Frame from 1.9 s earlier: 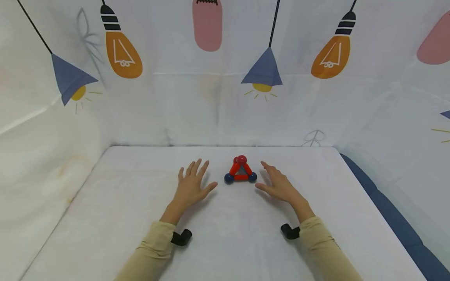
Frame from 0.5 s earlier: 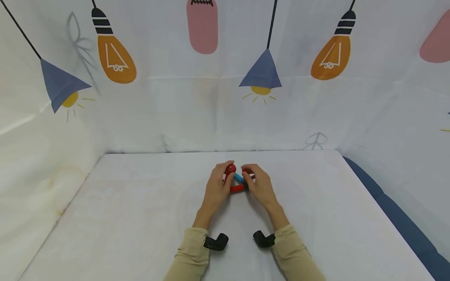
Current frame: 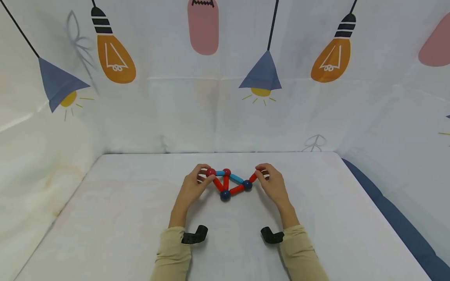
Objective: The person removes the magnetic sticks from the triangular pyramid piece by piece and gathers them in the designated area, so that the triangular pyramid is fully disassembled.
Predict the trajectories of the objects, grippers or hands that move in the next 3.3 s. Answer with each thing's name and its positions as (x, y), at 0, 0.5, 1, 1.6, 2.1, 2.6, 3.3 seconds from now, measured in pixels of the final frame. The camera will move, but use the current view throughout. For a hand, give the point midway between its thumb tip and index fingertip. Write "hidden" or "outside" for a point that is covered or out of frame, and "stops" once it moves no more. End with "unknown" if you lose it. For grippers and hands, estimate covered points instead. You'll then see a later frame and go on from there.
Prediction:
red magnetic ball: (211, 173) (204, 185) (204, 184) (204, 184) (203, 187) (204, 188) (208, 185)
dark blue magnetic ball: (225, 196) (226, 197) (226, 197) (226, 197) (228, 194) (228, 191) (231, 189)
red magnetic stick: (254, 177) (258, 184) (259, 183) (259, 183) (263, 187) stops
left hand: (213, 173) (203, 186) (207, 183) (207, 184) (205, 188) (207, 190) (212, 186)
right hand: (257, 171) (263, 182) (227, 177) (212, 181) (218, 176) (218, 194) (222, 193)

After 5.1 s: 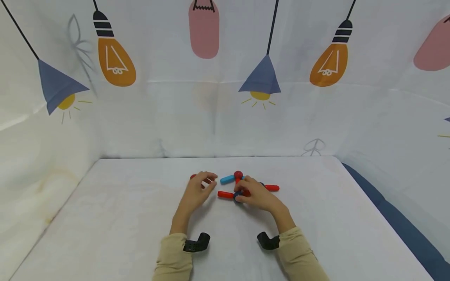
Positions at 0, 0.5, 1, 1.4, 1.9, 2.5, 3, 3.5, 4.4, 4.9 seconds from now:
red magnetic ball: (238, 176) (238, 176) (238, 176) (238, 176) (238, 176) (242, 178) (240, 182) (239, 184) stops
dark blue magnetic ball: (238, 197) (236, 197) (235, 197) (239, 195) (239, 195) (241, 201) (242, 206) (244, 210) stops
red magnetic stick: (226, 195) (224, 196) (221, 197) (210, 195) (194, 192) (192, 194) stops
red magnetic stick: (238, 184) (238, 184) (238, 184) (238, 184) (238, 184) (241, 189) (241, 194) stops
red magnetic stick: (247, 193) (247, 193) (247, 193) (247, 193) (247, 193) (250, 198) (251, 201) (251, 204) stops
light blue magnetic stick: (227, 180) (227, 180) (227, 180) (227, 180) (227, 180) (231, 182) (230, 187) (229, 190) (227, 191) (217, 188)
left hand: (216, 182) (230, 198) (227, 199) (216, 197) (197, 194) (195, 191) (224, 188) (231, 191) (228, 192) (219, 190)
right hand: (237, 198) (234, 198) (235, 198) (237, 196) (238, 197) (242, 186) stops

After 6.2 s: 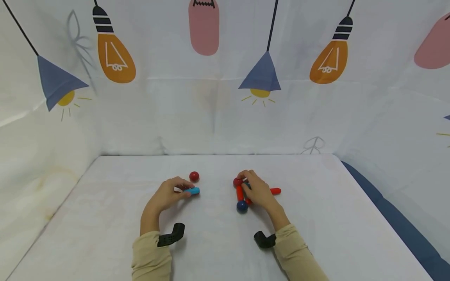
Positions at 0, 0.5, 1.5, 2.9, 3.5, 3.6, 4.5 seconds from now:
red magnetic ball: (238, 183) (237, 183) (238, 184) (232, 186) (228, 185) (227, 186) (224, 185)
left hand: (191, 194) (190, 197) (203, 190) (236, 185) (231, 185) (230, 185) (228, 186)
right hand: (241, 184) (241, 183) (244, 187) (240, 189) (243, 186) (244, 185) (230, 196)

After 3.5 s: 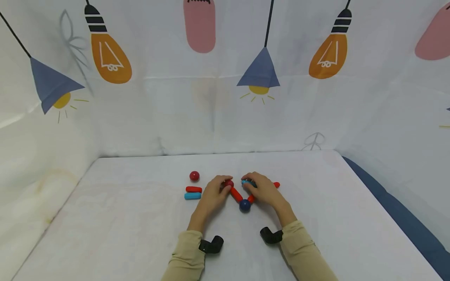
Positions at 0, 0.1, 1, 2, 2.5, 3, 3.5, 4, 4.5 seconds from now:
red magnetic ball: (229, 184) (227, 185) (224, 184) (209, 171) (205, 175) stops
dark blue magnetic ball: (245, 206) (245, 205) hidden (243, 199) (239, 198) (236, 196) (233, 192) stops
red magnetic stick: (236, 195) (236, 195) (233, 191) (232, 196) (227, 193) (223, 194) stops
left hand: (232, 184) (231, 184) (228, 185) (212, 173) (208, 175) (217, 177) (227, 193) (227, 195) (226, 196)
right hand: (243, 185) (244, 184) (231, 195) (235, 202) (232, 201) (228, 200) stops

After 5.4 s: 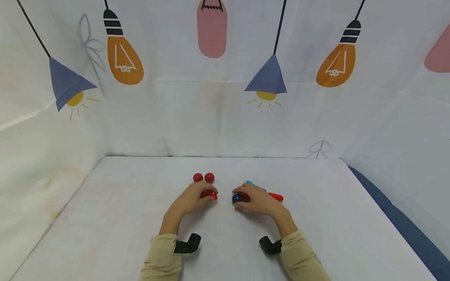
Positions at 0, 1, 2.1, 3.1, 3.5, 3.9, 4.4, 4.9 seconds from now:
dark blue magnetic ball: (237, 199) (237, 199) (235, 199) (223, 187) (223, 177) stops
dark blue magnetic ball: (264, 192) hidden hidden hidden hidden hidden hidden (248, 193)
red magnetic stick: (210, 195) (198, 200) hidden (203, 198) stops
red magnetic stick: (246, 197) (248, 195) (246, 195) (242, 197) (240, 198) (237, 200) (236, 203) (243, 207)
red magnetic stick: (276, 197) hidden (279, 199) hidden hidden hidden hidden (258, 187)
light blue magnetic stick: (251, 183) (248, 181) (247, 182) hidden hidden hidden (240, 189) (236, 193)
left hand: (214, 199) (203, 203) (223, 197) (228, 190) (226, 179) (225, 179) (239, 184) (238, 197)
right hand: (235, 202) (243, 199) (240, 199) (237, 202) (235, 204) (232, 205) (236, 203) (241, 211)

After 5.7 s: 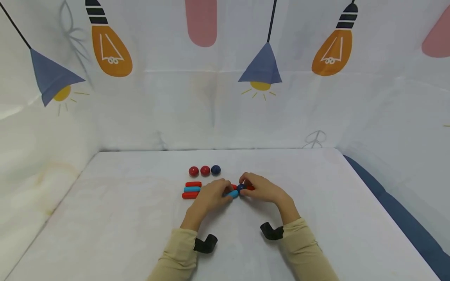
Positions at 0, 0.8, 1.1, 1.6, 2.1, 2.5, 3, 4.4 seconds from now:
red magnetic stick: (233, 187) (228, 188) (227, 188) (227, 188) (227, 188) (227, 188) (229, 192) (204, 192)
light blue magnetic stick: (232, 194) (222, 196) (204, 194) (195, 199) stops
left hand: (232, 198) (223, 199) (205, 198) (194, 200) (189, 199) (198, 192) (233, 193) (206, 196)

